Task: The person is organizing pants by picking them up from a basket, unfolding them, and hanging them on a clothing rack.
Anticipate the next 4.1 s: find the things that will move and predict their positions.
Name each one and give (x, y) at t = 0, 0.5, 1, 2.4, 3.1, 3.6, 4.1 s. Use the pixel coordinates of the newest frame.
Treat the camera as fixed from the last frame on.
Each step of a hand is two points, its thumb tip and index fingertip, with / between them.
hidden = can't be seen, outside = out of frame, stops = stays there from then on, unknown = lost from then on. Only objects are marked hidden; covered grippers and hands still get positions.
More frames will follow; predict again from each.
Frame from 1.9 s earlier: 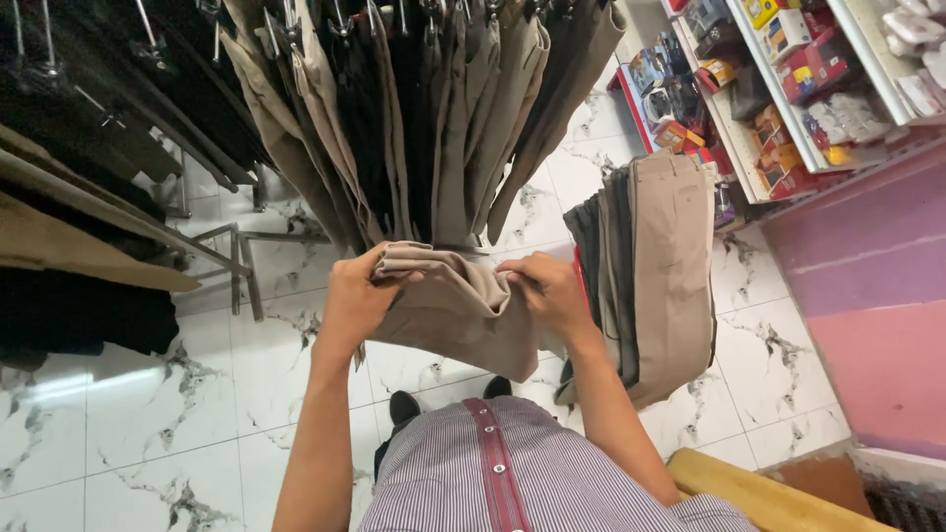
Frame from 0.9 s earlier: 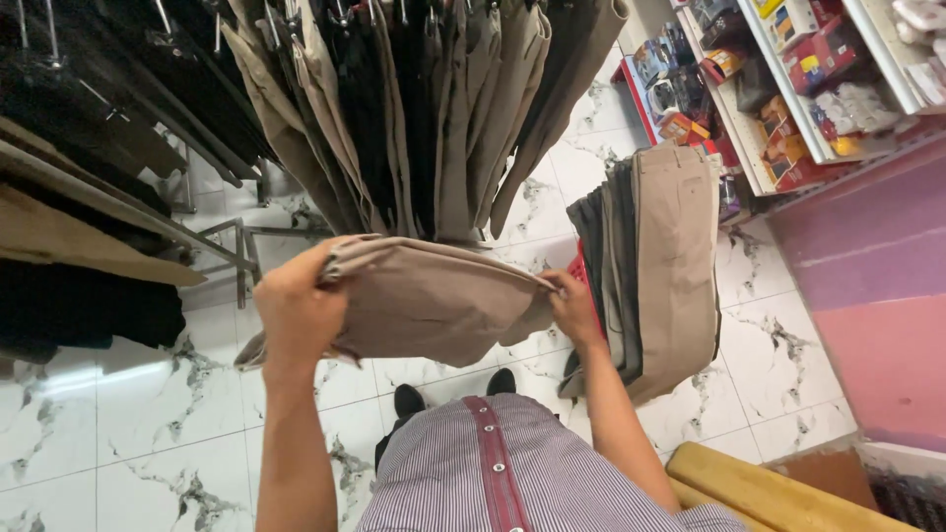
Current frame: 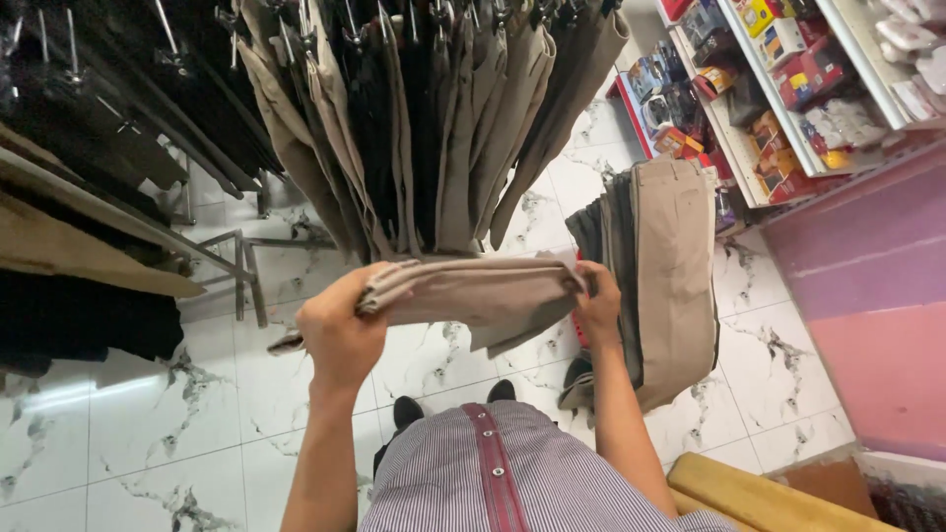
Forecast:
beige pants: (466, 296) (432, 324) (392, 293) (404, 323) (426, 285) (406, 307) (401, 294)
left hand: (404, 279)/(397, 272) (362, 296)/(361, 289) (261, 275)/(247, 259) (225, 317)/(211, 307) (328, 282)/(320, 264) (151, 303)/(140, 299) (164, 308)/(153, 290)
right hand: (569, 275)/(579, 266) (578, 312)/(571, 296) (617, 294)/(606, 280) (633, 330)/(632, 320) (614, 313)/(592, 304) (707, 292)/(692, 282) (722, 300)/(707, 297)

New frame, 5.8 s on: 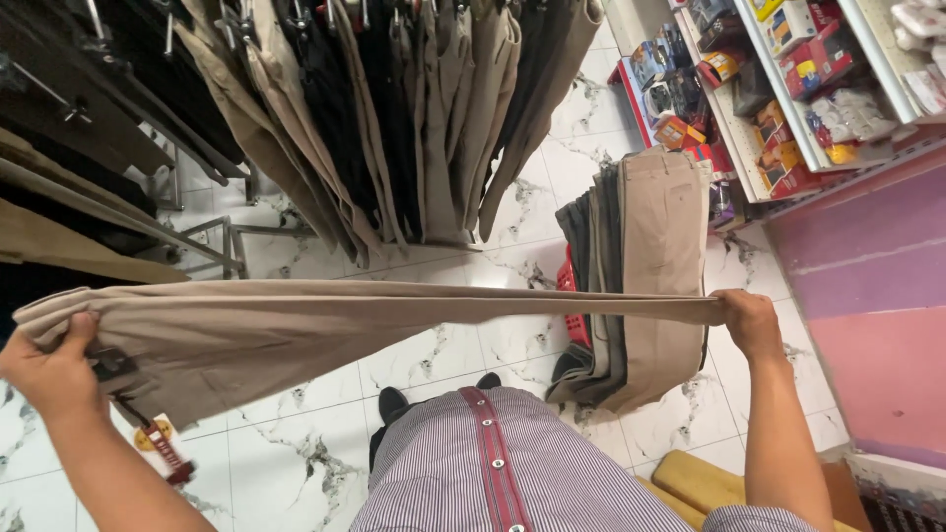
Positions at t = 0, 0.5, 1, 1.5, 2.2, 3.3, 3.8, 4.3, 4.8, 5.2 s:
beige pants: (347, 321) (353, 304) (410, 330) (359, 324) (338, 313) (422, 289) (463, 276) (461, 292) stops
left hand: (94, 309)/(74, 303) (207, 294)/(185, 270) (416, 292)/(416, 257) (378, 313)/(362, 285) (256, 342)/(252, 333) (340, 265)/(338, 255) (459, 282)/(452, 252) (453, 278)/(457, 265) (447, 285)/(459, 269) (448, 287)/(457, 271)
right hand: (732, 304)/(711, 301) (671, 276)/(659, 254) (430, 302)/(430, 256) (371, 303)/(385, 264) (430, 296)/(437, 283) (577, 258)/(584, 239) (494, 269)/(484, 258) (463, 292)/(447, 232) (474, 293)/(483, 272) (474, 297)/(475, 272)

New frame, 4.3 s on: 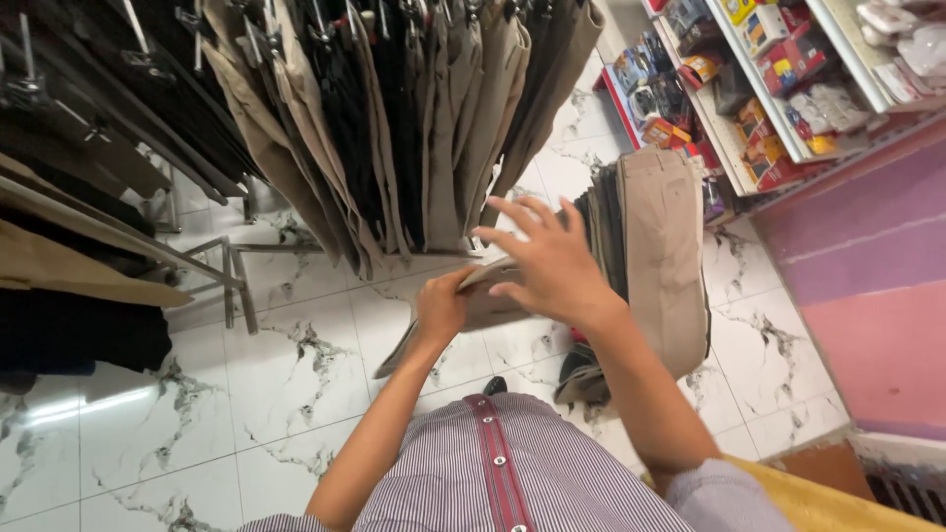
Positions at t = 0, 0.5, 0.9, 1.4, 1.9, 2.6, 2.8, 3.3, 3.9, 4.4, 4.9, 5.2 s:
beige pants: (485, 296) (478, 299) (484, 294) (483, 306) (511, 293) (528, 302) (505, 282) (492, 292) (518, 290) (504, 292) (540, 297) (515, 289)
left hand: (476, 282)/(479, 270) (468, 291)/(479, 274) (469, 292)/(477, 275) (474, 286)/(475, 273) (435, 305)/(439, 294) (390, 290)/(403, 281) (400, 276)/(411, 270) (352, 270)/(361, 261) (374, 303)/(372, 299) (339, 279)/(342, 272) (354, 323)/(351, 313) (386, 294)/(384, 292)
right hand: (496, 292)/(479, 235) (503, 294)/(508, 274) (502, 298)/(501, 274) (498, 295)/(499, 270) (519, 279)/(520, 265) (629, 274)/(624, 259) (611, 265)/(609, 261) (622, 250)/(626, 249) (682, 246)/(685, 245) (671, 259)/(676, 259) (741, 249)/(744, 245) (649, 257)/(653, 255)

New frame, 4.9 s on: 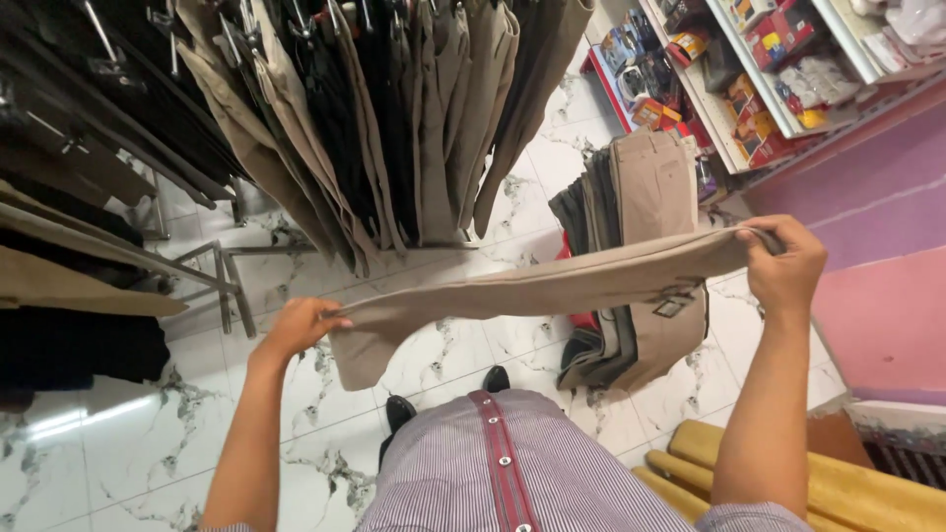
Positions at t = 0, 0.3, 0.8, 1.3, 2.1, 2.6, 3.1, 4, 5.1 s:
beige pants: (540, 287) (514, 280) (537, 263) (560, 289) (568, 288) (553, 268) (506, 280) (604, 294) (557, 323)
left hand: (353, 322)/(350, 312) (384, 292)/(382, 289) (328, 301)/(325, 276) (331, 315)/(335, 309) (338, 313)/(358, 306) (284, 279)/(292, 273) (293, 266)/(322, 252) (308, 331)/(328, 320) (230, 312)/(224, 305)
right hand: (740, 229)/(743, 225) (648, 242)/(652, 239) (750, 226)/(751, 220) (793, 236)/(797, 231) (823, 223)/(828, 215) (801, 224)/(800, 223) (729, 223)/(730, 216) (901, 236)/(908, 236) (868, 254)/(868, 254)

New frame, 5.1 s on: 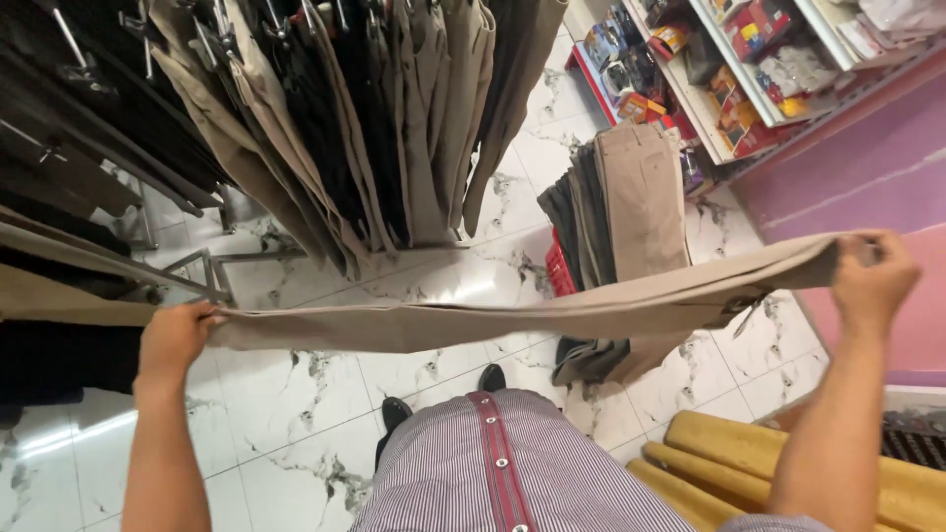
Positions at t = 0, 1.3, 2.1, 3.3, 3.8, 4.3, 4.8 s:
beige pants: (547, 316) (533, 297) (476, 297) (478, 268) (493, 268) (479, 284) (392, 305)
left hand: (220, 317)/(214, 310) (141, 369)/(158, 359) (82, 399)/(104, 394) (440, 279)/(441, 286) (436, 278)/(450, 275) (442, 305)/(449, 311) (326, 334)/(301, 304)
right hand: (851, 237)/(852, 237) (781, 285)/(785, 270) (747, 206)/(743, 192) (549, 274)/(562, 262) (557, 262)/(545, 234) (543, 246)/(516, 239) (487, 223)/(479, 220)

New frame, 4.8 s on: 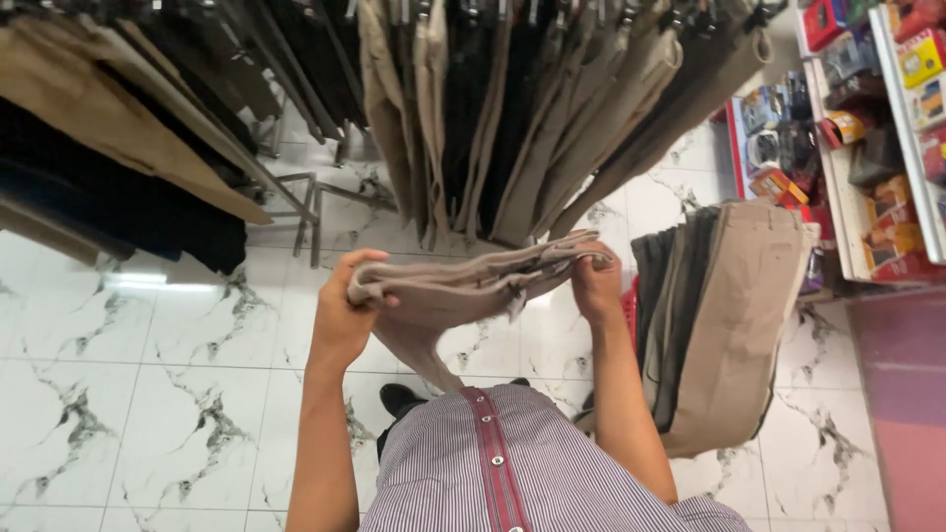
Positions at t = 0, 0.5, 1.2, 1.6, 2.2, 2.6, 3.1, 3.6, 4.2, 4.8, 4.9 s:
beige pants: (466, 293) (365, 305) (302, 288) (295, 253) (304, 191) (279, 192) (246, 215) (229, 197) (243, 186) stops
left hand: (400, 295)/(390, 261) (278, 332)/(246, 263) (226, 283)/(234, 276) (197, 235)/(203, 224) (220, 189)/(224, 179) (202, 158)/(209, 146) (189, 176)/(208, 168) (155, 155)/(166, 150) (161, 153)/(170, 139) (167, 162)/(173, 156) (162, 155)/(166, 151)
right hand: (583, 250)/(576, 243) (475, 243)/(468, 240) (391, 253)/(389, 228) (386, 211)/(377, 192) (382, 163)/(380, 145) (357, 169)/(359, 157) (329, 202)/(322, 196) (324, 198)/(323, 179) (336, 178)/(343, 165) (352, 166)/(354, 156) (349, 165)/(351, 155)

